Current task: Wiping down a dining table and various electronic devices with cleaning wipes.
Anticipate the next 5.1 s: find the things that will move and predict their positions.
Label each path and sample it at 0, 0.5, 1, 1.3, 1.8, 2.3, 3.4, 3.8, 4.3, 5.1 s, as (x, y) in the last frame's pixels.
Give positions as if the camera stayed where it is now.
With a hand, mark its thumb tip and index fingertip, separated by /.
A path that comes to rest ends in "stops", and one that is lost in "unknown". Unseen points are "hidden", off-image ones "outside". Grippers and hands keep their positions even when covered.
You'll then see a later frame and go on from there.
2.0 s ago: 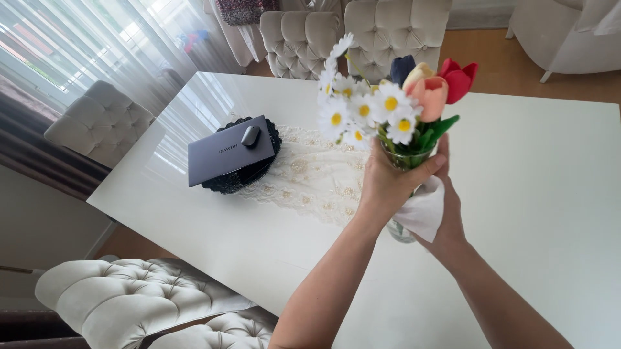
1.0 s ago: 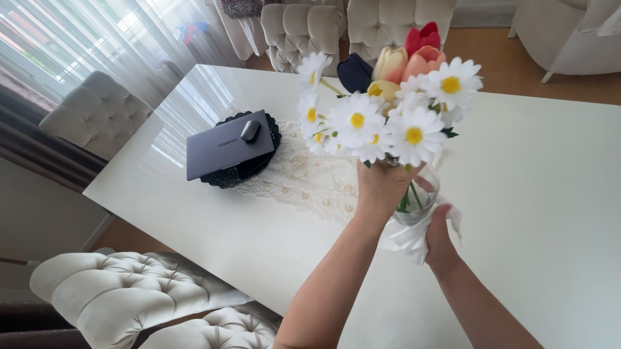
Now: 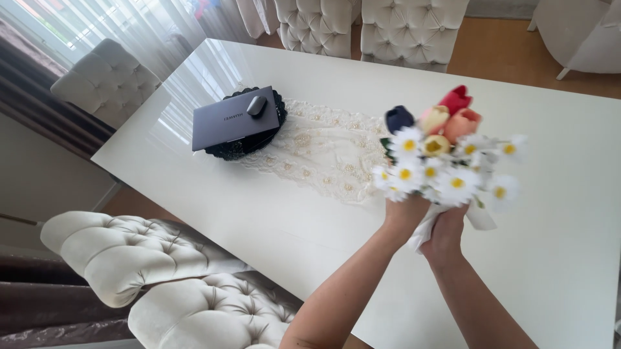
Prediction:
glass vase with artificial flowers: (437, 174) (443, 180) (403, 153) (384, 129) (377, 124) (375, 122) (370, 128) stops
white cleaning wipe: (432, 221) (444, 223) (398, 196) (376, 160) (367, 152) (366, 149) (358, 177) (296, 113) (273, 108) (279, 117)
left hand: (437, 187)/(428, 166) (440, 200)/(434, 179) (401, 173)/(369, 134) (351, 155)/(342, 145) (395, 211)/(385, 193) (410, 241)/(419, 233) (276, 109)/(255, 98) (282, 111)/(267, 108) (270, 121)/(281, 113) (251, 130)/(271, 115)
right hand: (463, 186)/(441, 168) (429, 215)/(429, 185) (383, 171)/(391, 150) (370, 144)/(373, 130) (364, 134)/(366, 122) (363, 131)/(365, 120) (364, 164)/(371, 158) (294, 105)/(295, 97) (269, 117)/(264, 99) (267, 111)/(269, 96)

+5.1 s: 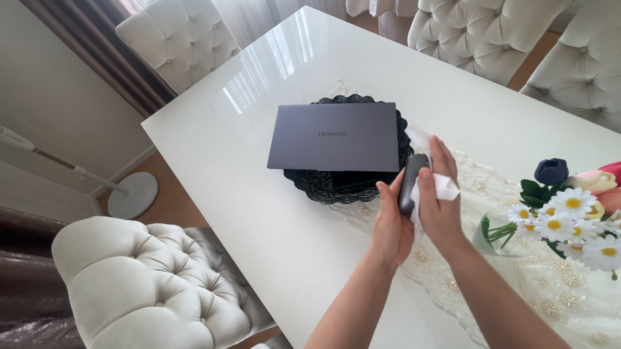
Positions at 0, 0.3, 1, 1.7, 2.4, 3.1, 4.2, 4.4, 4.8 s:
white cleaning wipe: (435, 186) (400, 179) (402, 178) (410, 205) (418, 213) (420, 254) (367, 125) (338, 126) (367, 130)
gray computer mouse: (412, 182) (409, 177) (403, 167) (397, 175) (403, 181) (419, 219) (357, 189) stops
left hand: (376, 185)/(409, 166) (377, 189)/(412, 175) (380, 189)/(402, 182) (358, 184)/(372, 171) (388, 186)/(393, 180) (356, 176)/(352, 172) (310, 160)/(315, 155) stops
right hand: (421, 171)/(425, 144) (390, 190)/(394, 157) (384, 174)/(412, 136) (381, 197)/(385, 189) (408, 196)/(405, 194) (428, 217)/(429, 230) (352, 136)/(369, 118) (326, 132)/(335, 112) (354, 137)/(365, 116)

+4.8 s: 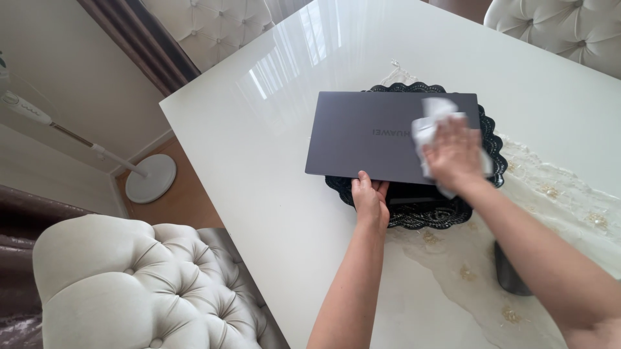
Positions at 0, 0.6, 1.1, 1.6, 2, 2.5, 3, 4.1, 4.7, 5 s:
white cleaning wipe: (441, 136) (341, 128) (437, 112) (339, 143) (461, 124) (345, 144) (446, 113) (347, 143) (414, 150) (417, 157)
gray Huawei laptop: (394, 136) (401, 136) (393, 138) (395, 138) (398, 140) (395, 140) (395, 139) (396, 144) (403, 149) (408, 150)
left hand: (360, 172)/(367, 165) (365, 171)/(371, 165) (364, 172)/(370, 166) (340, 179)/(364, 161) (346, 173)/(367, 163) (335, 176)/(356, 157) (342, 172)/(364, 162) (336, 177)/(367, 160) (355, 167)/(365, 161) (345, 167)/(367, 151)
right hand: (424, 144)/(441, 117) (323, 132)/(327, 106) (413, 116)/(429, 94) (330, 160)/(325, 137) (437, 129)/(453, 106) (336, 163)/(335, 138) (428, 112)/(453, 92) (335, 158)/(341, 129) (393, 176)/(407, 135) (423, 169)/(411, 150)

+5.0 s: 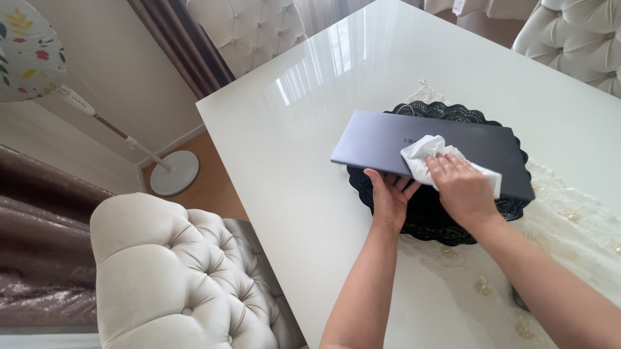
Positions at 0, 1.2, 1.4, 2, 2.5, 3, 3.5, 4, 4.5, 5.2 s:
white cleaning wipe: (439, 163) (382, 167) (463, 181) (619, 216) (519, 287) (512, 296) (490, 282) (497, 204) (440, 147) (430, 174)
gray Huawei laptop: (432, 153) (436, 155) (418, 161) (436, 179) (441, 297) (412, 308) (402, 297) (407, 299) stops
black smartphone: hidden hidden hidden hidden (453, 158) (453, 158) (453, 158) (453, 158) (445, 154) (437, 191)
left hand: (368, 168)/(390, 156) (360, 180)/(378, 160) (344, 185)/(364, 166) (332, 206)/(353, 188) (345, 239)/(361, 220) (327, 241)/(343, 242) (326, 243)/(328, 256) (331, 237)/(324, 248) (425, 179)/(428, 175) (418, 171)/(455, 161)
right hand: (444, 175)/(433, 156) (377, 205)/(368, 169) (444, 217)/(456, 177) outside/(612, 211) outside/(553, 317) (506, 318)/(510, 293) (487, 307)/(500, 279) (503, 222)/(515, 206) (434, 175)/(458, 138) (426, 201)/(449, 162)

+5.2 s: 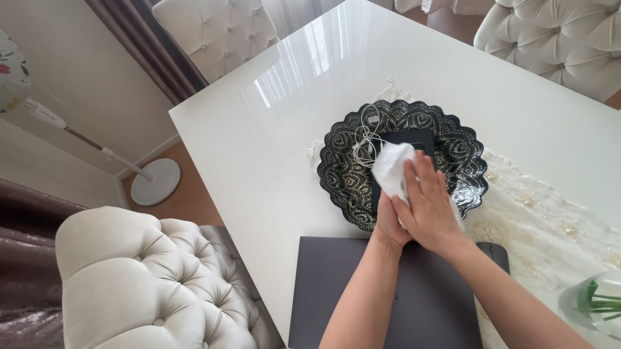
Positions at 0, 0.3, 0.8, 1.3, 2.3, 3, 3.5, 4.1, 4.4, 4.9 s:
white cleaning wipe: (398, 173) (413, 166) (397, 167) (401, 165) (410, 195) (438, 203) (397, 211) (414, 225) (424, 217) (459, 270)
black smartphone: (406, 189) (399, 194) (407, 205) (409, 206) (411, 220) (398, 197) (400, 201) (389, 201) (395, 204) (423, 253)
black tablet with stickers on the back: (408, 160) (408, 160) (408, 160) (408, 160) (408, 160) (408, 160) (408, 160) (408, 160) (408, 160) (409, 175)
left hand: (388, 170)/(422, 158) (367, 183)/(412, 169) (372, 186)/(412, 172) (367, 189)/(415, 174) (389, 201)/(411, 196) (392, 194)/(389, 183) (375, 202)/(417, 191) (367, 195)/(384, 184) (374, 202)/(371, 199) (384, 180)/(375, 178)
right hand: (396, 200)/(415, 160) (405, 190)/(423, 158) (390, 180)/(404, 148) (390, 181)/(404, 147) (418, 172)/(417, 163) (451, 191)/(454, 185) (397, 233)/(416, 195) (410, 234)/(429, 217) (435, 213)/(430, 226) (466, 255)/(455, 263)

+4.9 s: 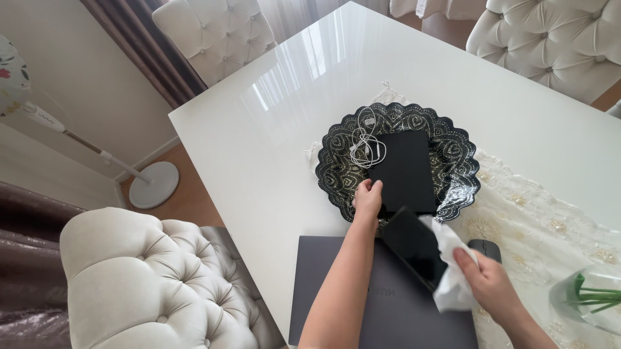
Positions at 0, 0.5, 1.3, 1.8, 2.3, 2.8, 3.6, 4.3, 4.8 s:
white cleaning wipe: (452, 267) (423, 291) (474, 190) (433, 153) (384, 141) (389, 216) (439, 188) (390, 162) (413, 199)
black smartphone: (417, 249) (404, 288) stops
black tablet with stickers on the back: (402, 174) (403, 174) (422, 184) (415, 181) (422, 187) (386, 169) (383, 171) (399, 202) (377, 189)
left hand: (379, 179)/(370, 178) (394, 183)/(362, 185) (397, 184)/(400, 179) (380, 189)/(387, 204) (385, 188)/(395, 181) (359, 184)/(367, 175) (365, 185)/(357, 174) (352, 197)/(369, 181) (331, 193)/(350, 176)
right hand: (459, 251)/(448, 259) (423, 278)/(424, 283) (490, 197)/(505, 164) (429, 161)/(442, 137) (388, 164)/(390, 129) (388, 235)/(398, 200) (429, 202)/(437, 192) (385, 161)/(393, 124) (402, 207)/(420, 171)

